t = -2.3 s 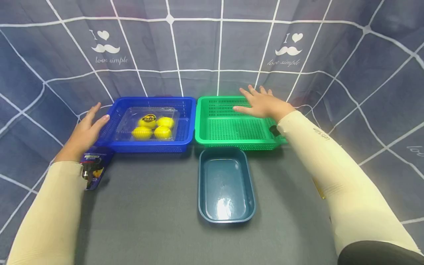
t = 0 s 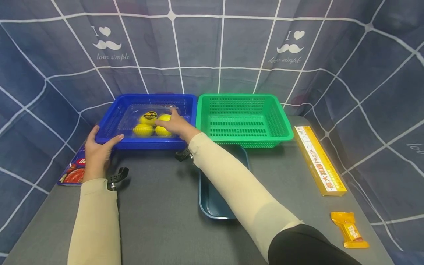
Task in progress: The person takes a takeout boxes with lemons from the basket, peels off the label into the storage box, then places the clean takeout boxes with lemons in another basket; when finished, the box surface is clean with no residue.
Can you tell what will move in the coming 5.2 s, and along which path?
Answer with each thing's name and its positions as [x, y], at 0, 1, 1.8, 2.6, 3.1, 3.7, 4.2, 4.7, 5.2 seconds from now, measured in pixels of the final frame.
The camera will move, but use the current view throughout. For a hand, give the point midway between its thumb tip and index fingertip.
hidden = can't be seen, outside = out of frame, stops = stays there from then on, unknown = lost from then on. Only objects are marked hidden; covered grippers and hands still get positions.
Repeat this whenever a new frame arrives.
clear plastic box of lemons: [148, 122] [149, 122] [145, 120] [142, 111] [142, 112] [142, 114] [139, 121] [138, 136] [139, 144]
round black and gold label sticker: [150, 115] [150, 115] [149, 114] [145, 102] [146, 103] [147, 104] [145, 110] [144, 123] [145, 133]
right hand: [160, 113] [163, 117] [162, 116] [161, 105] [165, 104] [168, 108] [168, 113] [170, 127] [172, 137]

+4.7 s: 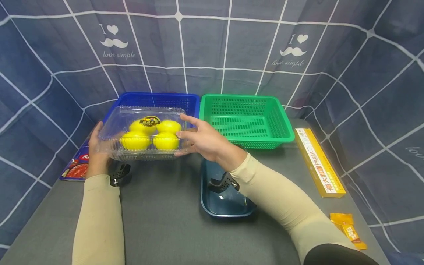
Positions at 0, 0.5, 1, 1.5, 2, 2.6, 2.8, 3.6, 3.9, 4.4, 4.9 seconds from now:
clear plastic box of lemons: [144, 132] [145, 141] [150, 158] [155, 167] [157, 172] [159, 173] [160, 173] [158, 173] stops
round black and gold label sticker: [150, 121] [151, 130] [155, 146] [160, 155] [159, 162] stops
left hand: [105, 126] [106, 125] [107, 126] [108, 126] [108, 126] [108, 127] [107, 127] [107, 127] [107, 127] [89, 126] [103, 134]
right hand: [175, 124] [177, 135] [183, 149] [186, 158] [185, 164] [184, 166] [184, 165] [183, 168] stops

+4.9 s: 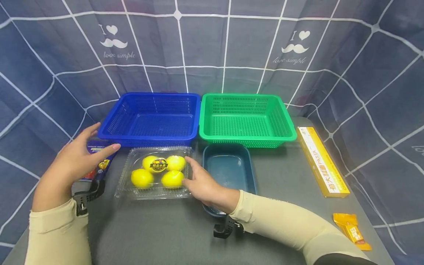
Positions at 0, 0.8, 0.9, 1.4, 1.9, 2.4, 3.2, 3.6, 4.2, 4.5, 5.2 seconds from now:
left hand: [103, 134] [129, 163] [131, 163] [134, 166] stops
right hand: [182, 170] [181, 169] [181, 169] [181, 169] [180, 170] [180, 170] [178, 153] [168, 161] [156, 166] stops

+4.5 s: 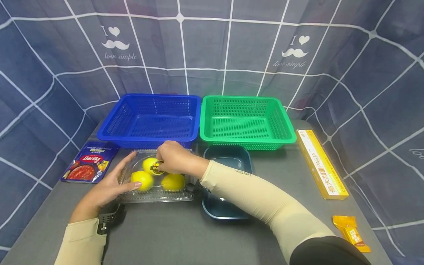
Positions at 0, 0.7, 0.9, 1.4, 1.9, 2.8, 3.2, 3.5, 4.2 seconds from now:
round black and gold label sticker: [157, 169] [157, 168] [157, 168] [157, 168] [157, 168] [166, 163] [192, 153] [208, 153] [225, 180]
right hand: [159, 168] [159, 168] [159, 168] [156, 165] [157, 163] [165, 158] [193, 148] [210, 149] [226, 173]

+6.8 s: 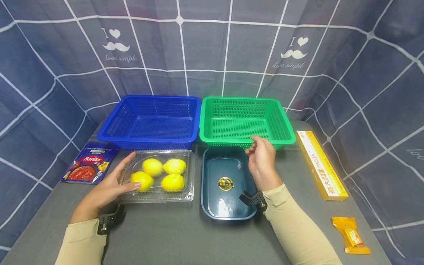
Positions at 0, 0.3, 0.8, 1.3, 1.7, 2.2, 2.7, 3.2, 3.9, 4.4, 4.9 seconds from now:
clear plastic box of lemons: [158, 176] [157, 176] [157, 176] [157, 176] [157, 176] [157, 176] [155, 176] [156, 176] [154, 169] [161, 152] [179, 136]
left hand: [133, 169] [133, 169] [133, 169] [133, 169] [133, 169] [133, 169] [129, 167] [125, 166] [117, 162] [125, 143] [146, 124]
right hand: [253, 138] [256, 142] [265, 141] [268, 137] stops

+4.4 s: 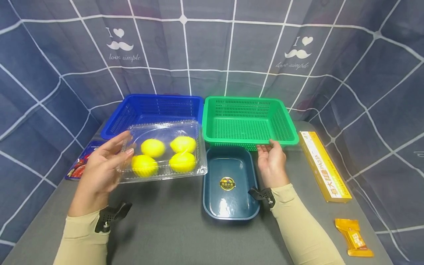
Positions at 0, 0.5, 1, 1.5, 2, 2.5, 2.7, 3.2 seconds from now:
clear plastic box of lemons: [164, 152] [182, 135] [200, 117] [219, 109] [237, 116] [240, 121] stops
left hand: [128, 142] [149, 123] [171, 103] [193, 95] [217, 98] [219, 103] [219, 103] [223, 103]

